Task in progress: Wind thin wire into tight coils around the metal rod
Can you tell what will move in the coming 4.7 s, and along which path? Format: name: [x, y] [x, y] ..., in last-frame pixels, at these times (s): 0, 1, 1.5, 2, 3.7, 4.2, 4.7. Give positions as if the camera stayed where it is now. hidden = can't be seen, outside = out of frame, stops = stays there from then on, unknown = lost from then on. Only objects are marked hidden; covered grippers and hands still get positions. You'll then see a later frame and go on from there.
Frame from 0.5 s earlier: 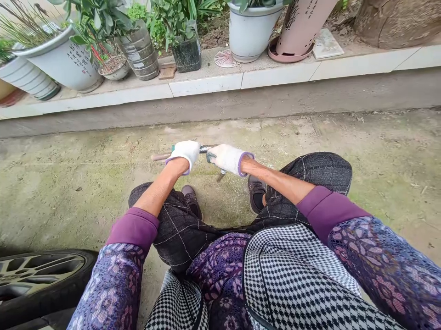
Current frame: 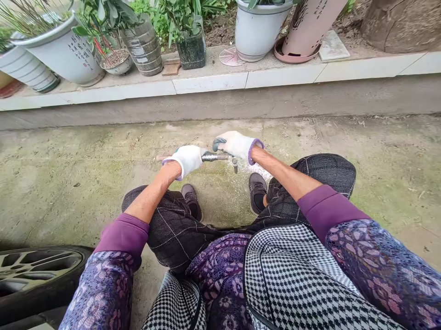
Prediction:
metal rod with wire coils: [198, 158] [198, 158] [197, 158] [190, 147] [193, 149] [192, 147] [190, 146]

